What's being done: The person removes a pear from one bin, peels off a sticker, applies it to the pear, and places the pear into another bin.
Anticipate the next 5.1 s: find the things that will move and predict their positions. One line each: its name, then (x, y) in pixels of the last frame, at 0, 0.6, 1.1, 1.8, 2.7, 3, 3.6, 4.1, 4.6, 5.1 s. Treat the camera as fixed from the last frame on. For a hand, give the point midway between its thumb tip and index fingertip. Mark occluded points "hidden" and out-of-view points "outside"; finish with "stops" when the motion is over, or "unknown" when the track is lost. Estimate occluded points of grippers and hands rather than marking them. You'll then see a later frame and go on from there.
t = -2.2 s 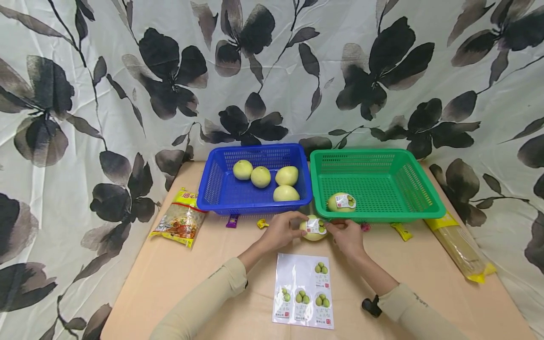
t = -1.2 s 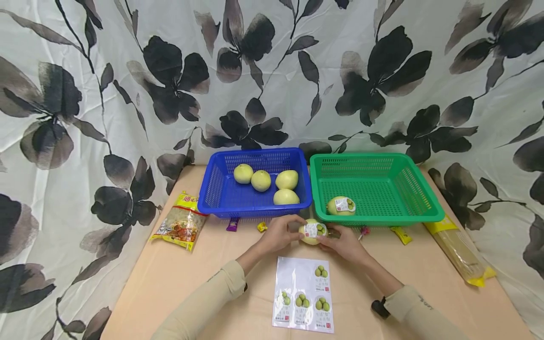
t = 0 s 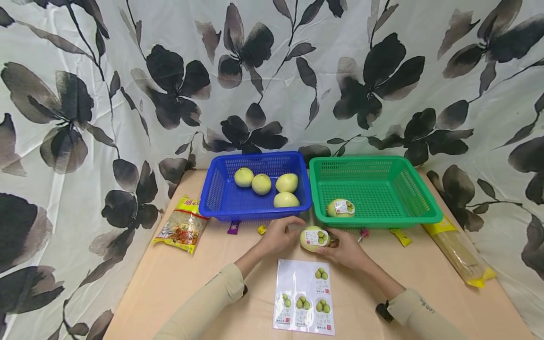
yellow-green pear: (314, 239) (317, 241) (342, 216) (354, 184) (365, 198) (363, 201) (364, 207) (365, 212) (364, 205) (364, 205)
white pear-picture sticker: (317, 237) (320, 238) (348, 215) (357, 180) (365, 193) (362, 195) (367, 205) (369, 215) (369, 202) (369, 202)
left hand: (301, 230) (308, 222) (323, 216) (326, 221) (327, 222) (327, 223) (326, 223) (325, 222) (273, 211) (239, 211)
right hand: (320, 240) (321, 241) (349, 218) (358, 182) (370, 195) (367, 199) (373, 207) (377, 209) (349, 182) (290, 187)

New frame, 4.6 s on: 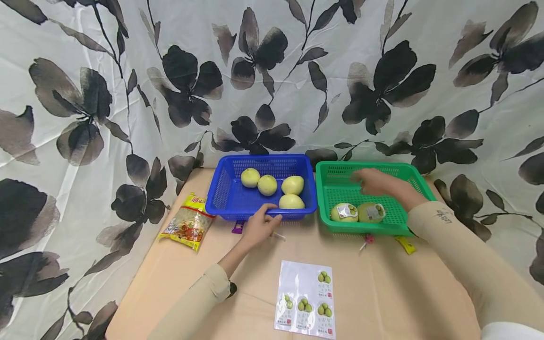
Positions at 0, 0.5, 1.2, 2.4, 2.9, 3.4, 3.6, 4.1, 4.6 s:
yellow-green pear: (292, 203) (292, 203) (289, 200) (279, 201) (279, 194) (285, 192) (293, 202) (311, 233) (315, 245)
left hand: (279, 212) (245, 211) stops
right hand: (355, 186) (296, 189) (289, 202) (279, 203) (278, 193) (287, 191) (296, 202) (315, 233) (319, 246)

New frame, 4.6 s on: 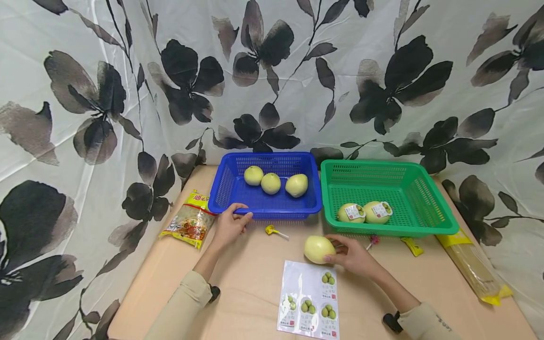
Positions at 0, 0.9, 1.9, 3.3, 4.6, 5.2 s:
white pear-picture sticker: (328, 284) (328, 284) (328, 287) (319, 243) stops
left hand: (248, 213) (268, 223) (287, 269) (296, 255) (312, 247) (312, 248)
right hand: (324, 250) (326, 247) (327, 280) (330, 242) (331, 249) (337, 254)

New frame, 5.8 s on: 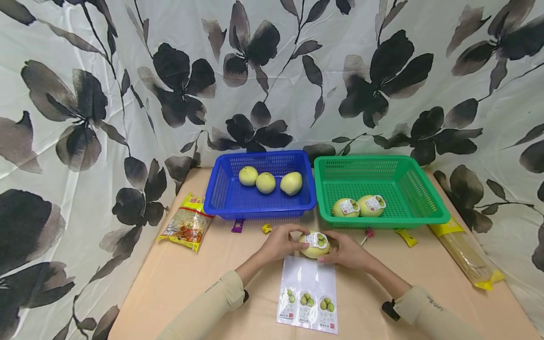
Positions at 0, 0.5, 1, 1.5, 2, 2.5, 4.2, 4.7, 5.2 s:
yellow-green pear: (314, 245) (319, 245) (342, 238) (368, 201) (386, 188) (393, 192) (385, 201) stops
white pear-picture sticker: (316, 240) (322, 240) (346, 234) (373, 197) (387, 182) (393, 185) hidden (389, 196) (389, 196)
left hand: (308, 242) (308, 228) (325, 220) (333, 220) (333, 221) (333, 221) (330, 223) (296, 212) (245, 211)
right hand: (318, 247) (321, 247) (348, 238) (376, 201) (391, 187) (399, 191) (379, 188) (307, 170) (290, 176)

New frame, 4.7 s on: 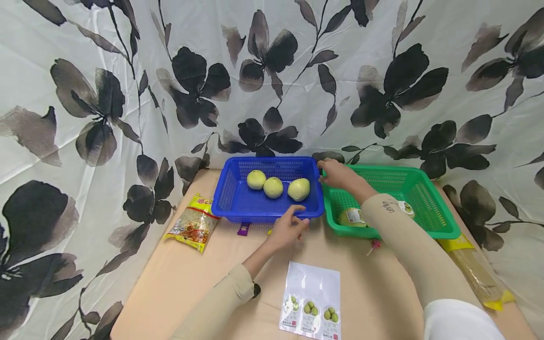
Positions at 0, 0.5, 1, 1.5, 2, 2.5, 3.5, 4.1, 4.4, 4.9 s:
yellow-green pear: (298, 190) (299, 187) (298, 190) (299, 196) (285, 194) (295, 213) (328, 246) (327, 248) (325, 250) (328, 257)
left hand: (306, 216) (255, 213) (255, 214) (256, 213) (255, 213) (255, 212) (256, 213) (255, 212) (268, 219) (295, 268)
right hand: (318, 175) (300, 181) (296, 184) (293, 194) (278, 193) (292, 213) (328, 246) (328, 248) (329, 251) (331, 256)

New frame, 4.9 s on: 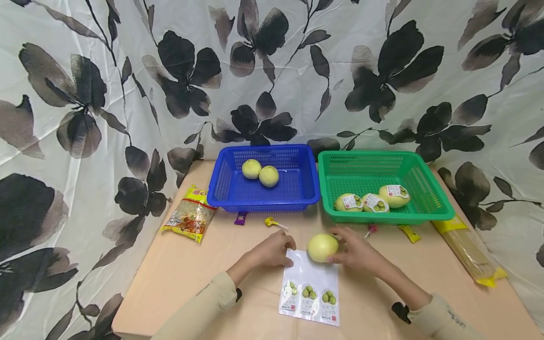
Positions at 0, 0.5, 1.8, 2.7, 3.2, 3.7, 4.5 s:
white pear-picture sticker: (291, 296) (291, 296) (295, 299) (294, 324) (323, 242) stops
left hand: (291, 259) (290, 261) (288, 271) (289, 275) (301, 245) (320, 246) (320, 247)
right hand: (327, 246) (309, 265) (292, 295) (293, 323) (332, 240) stops

